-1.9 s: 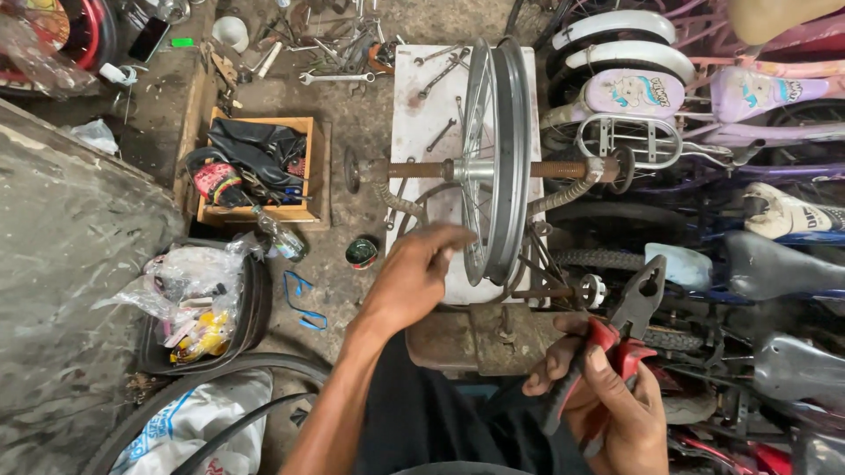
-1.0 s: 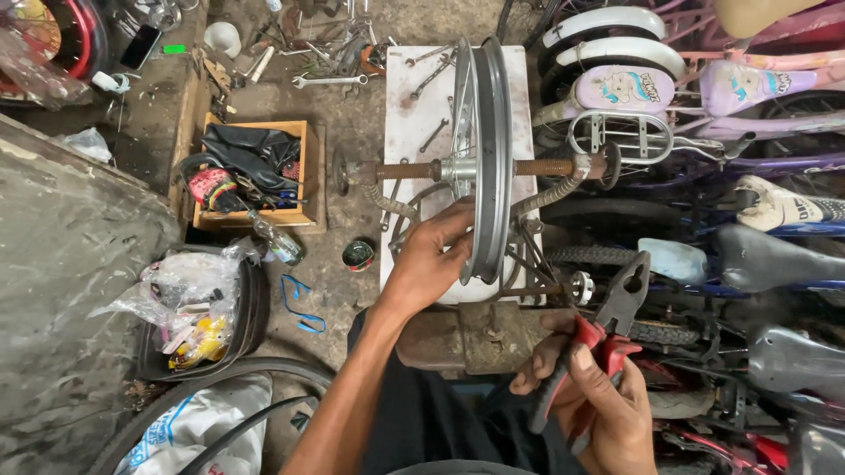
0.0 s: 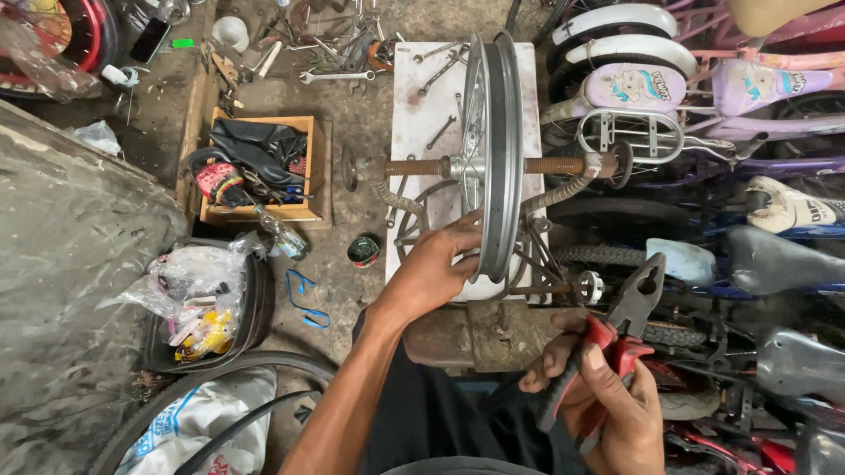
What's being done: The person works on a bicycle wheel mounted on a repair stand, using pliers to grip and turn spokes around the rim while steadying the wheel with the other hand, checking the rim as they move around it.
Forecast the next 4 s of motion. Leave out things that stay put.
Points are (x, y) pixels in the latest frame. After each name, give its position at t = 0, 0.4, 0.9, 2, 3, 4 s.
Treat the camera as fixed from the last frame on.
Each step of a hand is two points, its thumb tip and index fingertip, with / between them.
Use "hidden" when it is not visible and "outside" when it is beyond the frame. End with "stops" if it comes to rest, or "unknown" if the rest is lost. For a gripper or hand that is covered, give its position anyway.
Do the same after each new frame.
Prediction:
left hand: (471, 268)/(501, 250) (471, 206)/(485, 167) (465, 276)/(484, 270) (435, 244)/(464, 228) (464, 232)/(480, 215) (496, 237)/(483, 215)

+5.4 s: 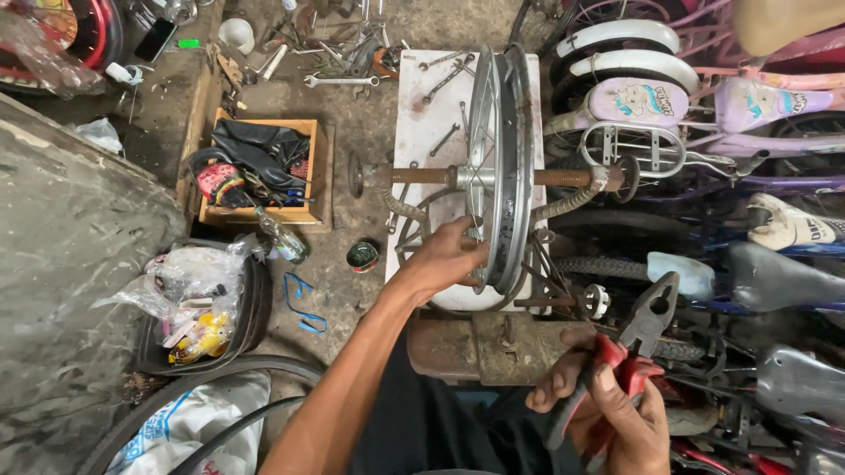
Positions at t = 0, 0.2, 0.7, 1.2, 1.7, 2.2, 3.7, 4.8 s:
red-handled pliers: (626, 356) (626, 355) (692, 352) (662, 309) hidden hidden hidden hidden
round metal spoke wrench: (595, 301) (595, 301) (595, 301) (595, 301) (595, 301) (595, 301) (599, 313) (531, 242)
left hand: (488, 254)/(472, 217) (489, 251)/(466, 219) (486, 248)/(470, 235) (483, 251)/(472, 228) (480, 250)/(470, 231) (494, 247)/(473, 231) (493, 248)/(472, 246) (480, 234)/(464, 236)
right hand: (608, 364)/(573, 334) (607, 364)/(573, 334) (703, 361)/(639, 334) (664, 305)/(632, 310) (523, 321)/(515, 310) (495, 289)/(484, 288) (604, 312)/(597, 295) (531, 237)/(521, 220)

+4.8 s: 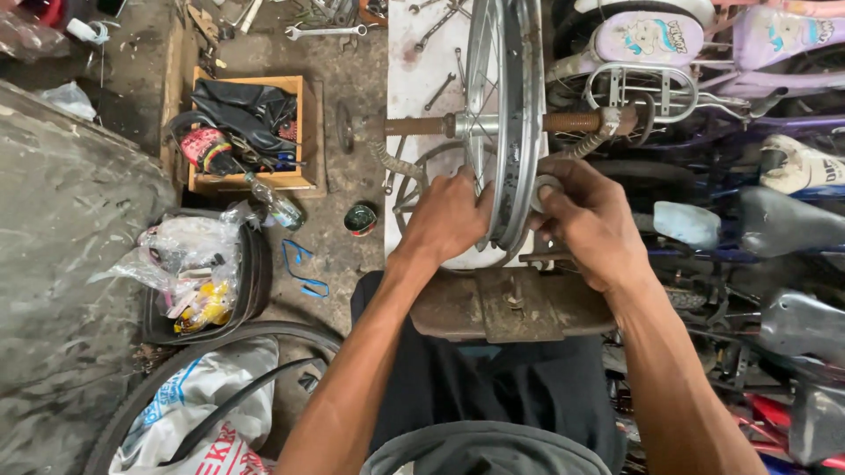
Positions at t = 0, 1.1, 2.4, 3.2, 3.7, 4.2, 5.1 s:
silver spoked bicycle wheel: (504, 124) (494, 112) (500, 113) (488, 109) (496, 111) (490, 112) (486, 111)
round metal spoke wrench: (545, 193) (530, 182) (546, 177) stops
left hand: (491, 188)/(474, 191) (476, 176)/(466, 154) (428, 148)/(437, 154) (435, 167)/(439, 160) (433, 157)/(449, 145) (483, 199)/(489, 184) (442, 172)/(446, 162)
right hand: (546, 187)/(535, 170) (533, 181)/(518, 174) (555, 169)/(545, 161) stops

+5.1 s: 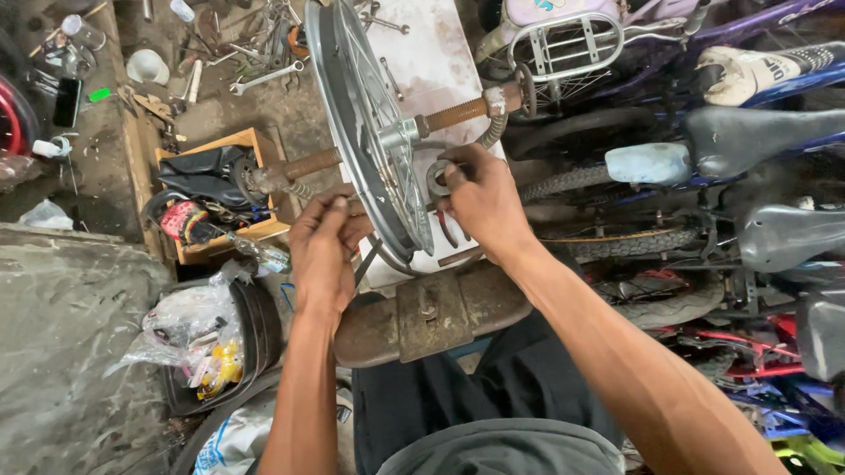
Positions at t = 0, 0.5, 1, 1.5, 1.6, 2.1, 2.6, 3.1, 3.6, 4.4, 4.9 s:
silver spoked bicycle wheel: (368, 132) (370, 133) (368, 135) (374, 137) (373, 137) (371, 134) (373, 133) (374, 133) (379, 132) (395, 144) (396, 144)
round metal spoke wrench: (441, 177) (439, 181) (423, 199) (424, 197) (425, 195) (423, 199) (425, 202) (426, 203) (429, 213) hidden hidden
left hand: (343, 202)/(350, 190) (385, 211)/(381, 193) (387, 217)/(383, 199) (418, 237)/(421, 221) (416, 239)/(418, 218) (415, 239)/(424, 223) (401, 221)/(410, 220) (411, 225)/(415, 210) (416, 227)/(419, 212) (420, 229)/(427, 222) (420, 233)/(425, 224)
right hand: (447, 168)/(439, 161) (445, 170)/(437, 164) (427, 192)/(422, 186) (425, 190)/(420, 186) (424, 188)/(419, 184) (426, 188)/(418, 181) (427, 194)/(415, 184) (424, 197)/(416, 190) (423, 209)/(420, 203) (418, 219)/(418, 210) (418, 231)/(411, 214)

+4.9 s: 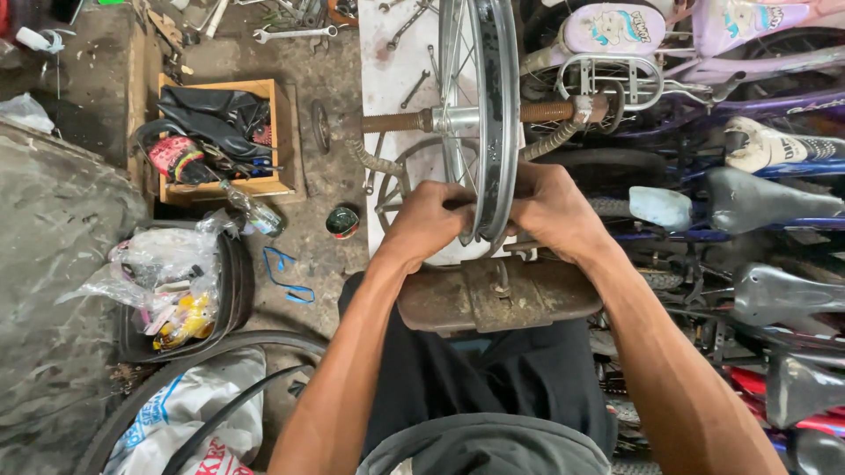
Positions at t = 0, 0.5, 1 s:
left hand: (483, 212)/(483, 205) (470, 200)/(472, 206) (476, 208)/(479, 204)
right hand: (488, 208)/(480, 191) (488, 209)/(486, 192) (488, 215)/(502, 204)

